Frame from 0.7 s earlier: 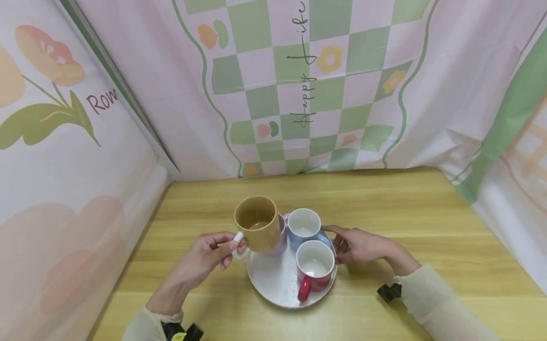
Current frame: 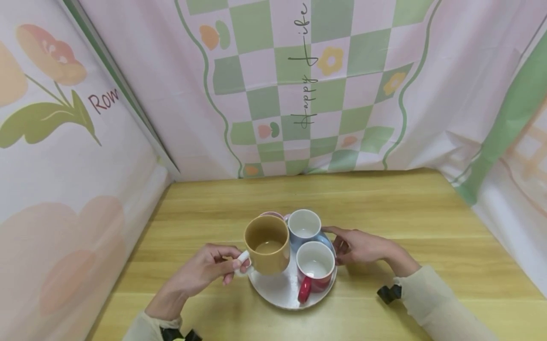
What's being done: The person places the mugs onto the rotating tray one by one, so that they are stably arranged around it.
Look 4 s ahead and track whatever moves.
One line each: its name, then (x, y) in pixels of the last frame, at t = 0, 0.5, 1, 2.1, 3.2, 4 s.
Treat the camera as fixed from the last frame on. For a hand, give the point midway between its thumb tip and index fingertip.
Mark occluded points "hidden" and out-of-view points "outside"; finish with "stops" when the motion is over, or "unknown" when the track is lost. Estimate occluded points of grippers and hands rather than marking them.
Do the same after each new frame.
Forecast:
yellow mug with white handle: (268, 244) (272, 256) (274, 264) (277, 264) stops
left hand: (256, 266) (258, 275) (260, 278) (263, 276) (265, 262) (260, 257)

